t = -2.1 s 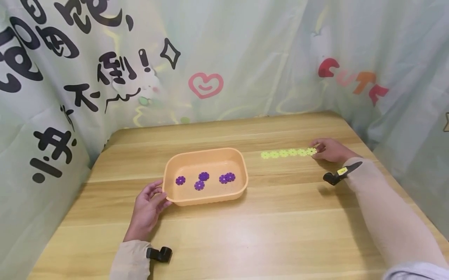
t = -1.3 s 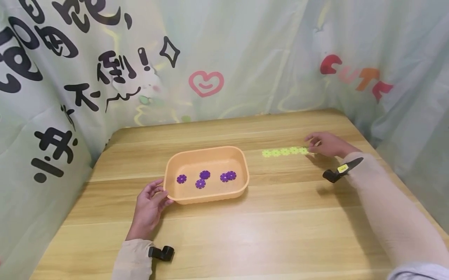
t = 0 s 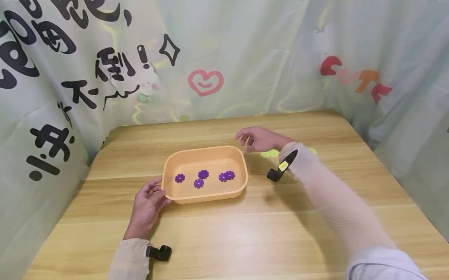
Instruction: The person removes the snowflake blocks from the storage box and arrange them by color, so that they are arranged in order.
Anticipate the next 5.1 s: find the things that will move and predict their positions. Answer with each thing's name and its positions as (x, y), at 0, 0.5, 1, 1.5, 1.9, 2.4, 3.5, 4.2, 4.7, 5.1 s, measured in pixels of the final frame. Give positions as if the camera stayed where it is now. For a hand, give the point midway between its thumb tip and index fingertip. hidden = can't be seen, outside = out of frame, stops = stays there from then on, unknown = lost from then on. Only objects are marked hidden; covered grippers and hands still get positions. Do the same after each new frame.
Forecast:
purple snowflake block: (203, 174) (203, 174) (203, 174) (203, 174) (204, 176) (205, 174) (225, 152) (251, 149) (265, 157) (268, 164)
right hand: (244, 146) (220, 154) (208, 170) (207, 176) (209, 177) (211, 175) (226, 154) (253, 152) (267, 159) (271, 166)

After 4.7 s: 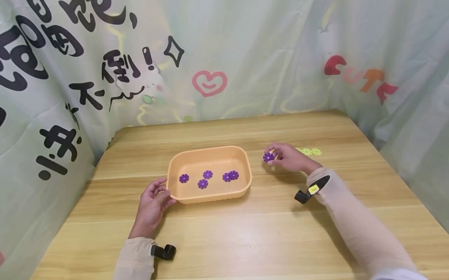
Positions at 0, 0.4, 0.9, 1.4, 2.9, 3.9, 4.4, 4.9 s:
purple snowflake block: (269, 157) (272, 164) (272, 165) (271, 166) hidden (271, 166) stops
right hand: (271, 159) (275, 166) (274, 168) (272, 167) (221, 166) (211, 177) (215, 178) (214, 174)

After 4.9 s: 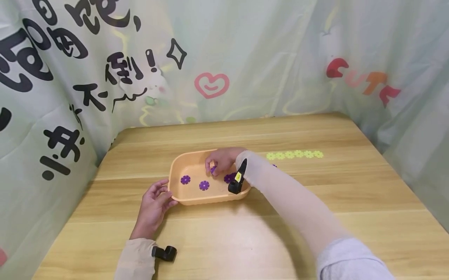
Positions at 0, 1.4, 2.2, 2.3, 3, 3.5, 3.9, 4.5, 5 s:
purple snowflake block: (213, 169) (247, 150) (271, 156) (274, 157) (282, 165) stops
right hand: (215, 175) (248, 153) (273, 158) (277, 160) (285, 168) (286, 169) (285, 169) (277, 158) (262, 151)

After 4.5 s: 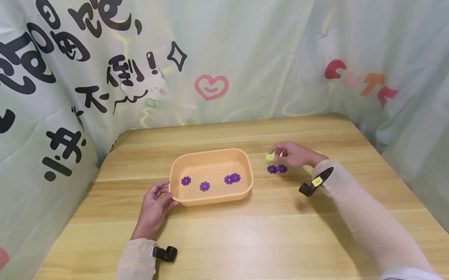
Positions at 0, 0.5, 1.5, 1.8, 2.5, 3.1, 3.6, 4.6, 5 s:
purple snowflake block: (205, 186) (205, 186) (205, 186) (205, 186) (205, 186) (205, 186) (205, 181) (214, 168) (221, 164)
right hand: (277, 158) (261, 152) (223, 164) (215, 174) (208, 184) (207, 187) (211, 183) (216, 169) (222, 166)

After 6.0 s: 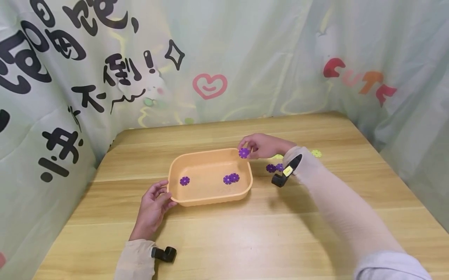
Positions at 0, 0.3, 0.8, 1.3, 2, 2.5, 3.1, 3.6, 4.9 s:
purple snowflake block: (244, 153) (253, 152) (268, 152) (280, 156) (290, 164) stops
right hand: (247, 155) (257, 154) (271, 154) (283, 158) (294, 166) (295, 168) (294, 168) (292, 166) (243, 155)

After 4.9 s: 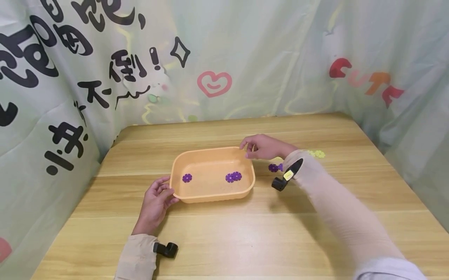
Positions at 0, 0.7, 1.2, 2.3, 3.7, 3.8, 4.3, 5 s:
purple snowflake block: (187, 178) (187, 178) (187, 178) (188, 178) (205, 168) (207, 166) (218, 157) (245, 149)
right hand: (247, 154) (217, 166) (202, 169) (192, 181) (206, 166) (208, 163) (220, 155) (248, 148)

